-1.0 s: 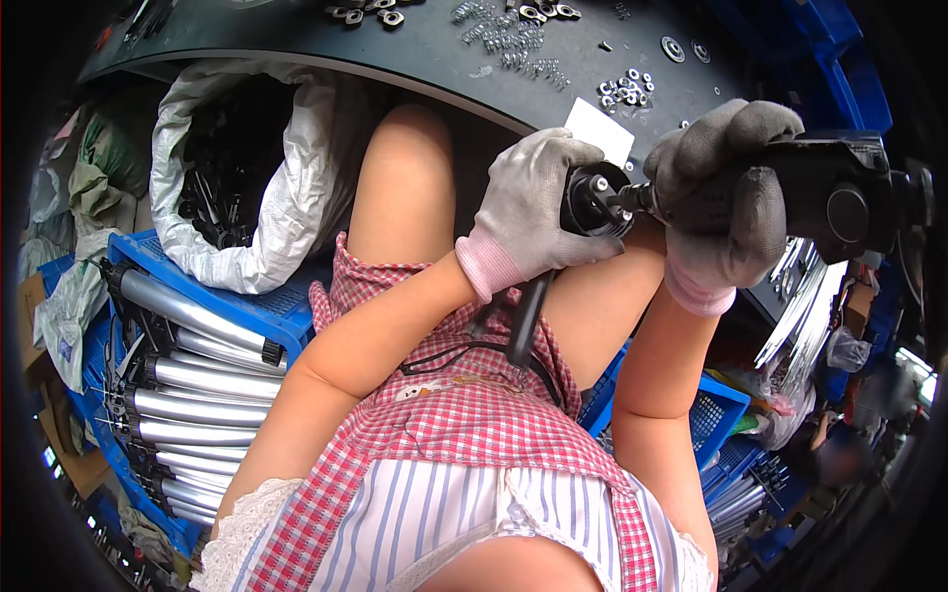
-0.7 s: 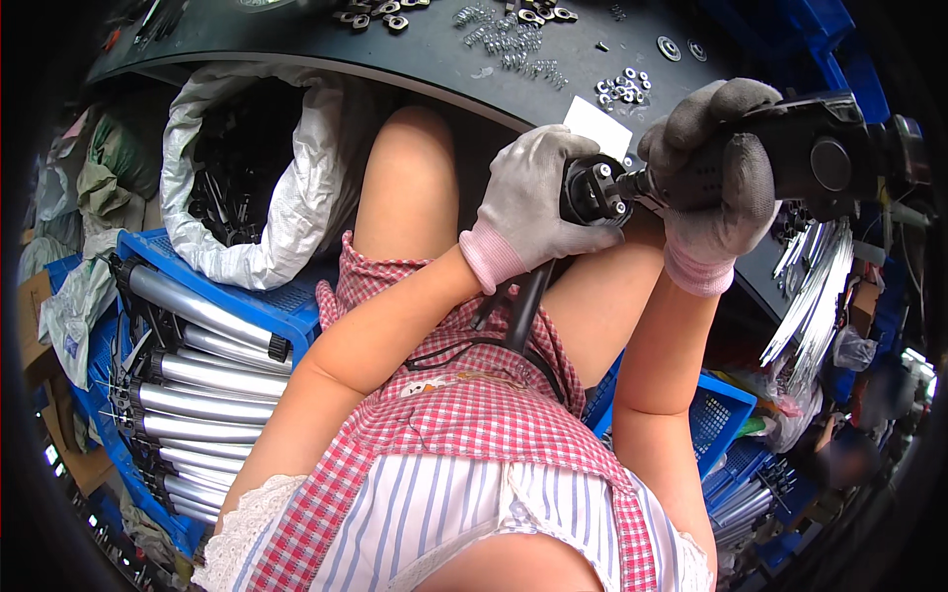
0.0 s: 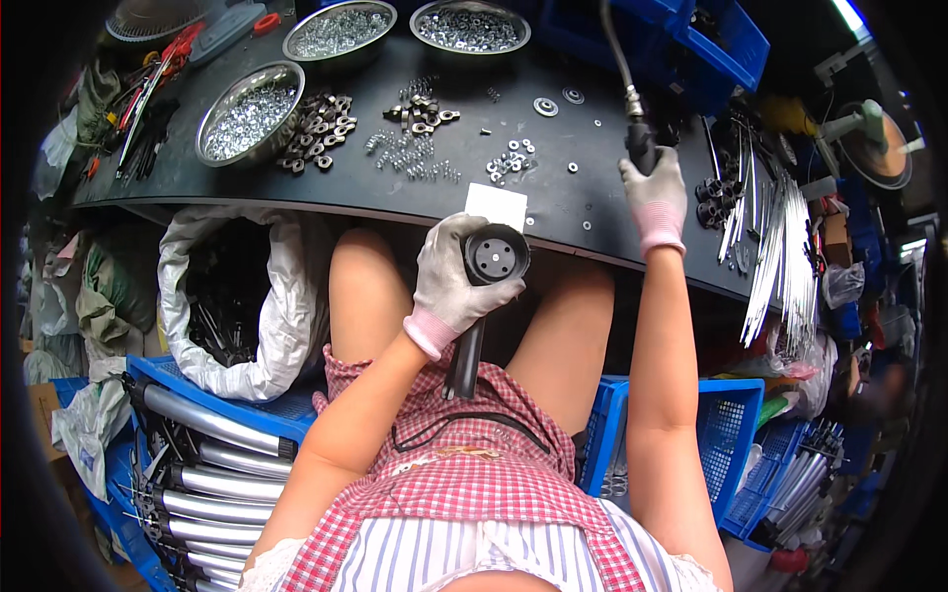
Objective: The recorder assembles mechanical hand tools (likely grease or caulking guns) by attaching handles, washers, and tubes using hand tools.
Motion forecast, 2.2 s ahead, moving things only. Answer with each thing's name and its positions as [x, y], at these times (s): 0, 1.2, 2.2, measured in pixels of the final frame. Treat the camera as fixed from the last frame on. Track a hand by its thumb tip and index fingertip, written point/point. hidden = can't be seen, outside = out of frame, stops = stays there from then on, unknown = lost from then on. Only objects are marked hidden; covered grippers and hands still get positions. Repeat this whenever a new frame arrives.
metal tube assembly with black cap and handle: [495, 258] [492, 249] [511, 276]
black pneumatic ratchet wrench: [641, 148] [634, 196] [634, 196]
left hand: [518, 288]/[476, 227] [516, 274]/[466, 222] [478, 298]/[474, 293]
right hand: [630, 160]/[658, 152] [615, 440]/[613, 422] [470, 314]/[471, 318]

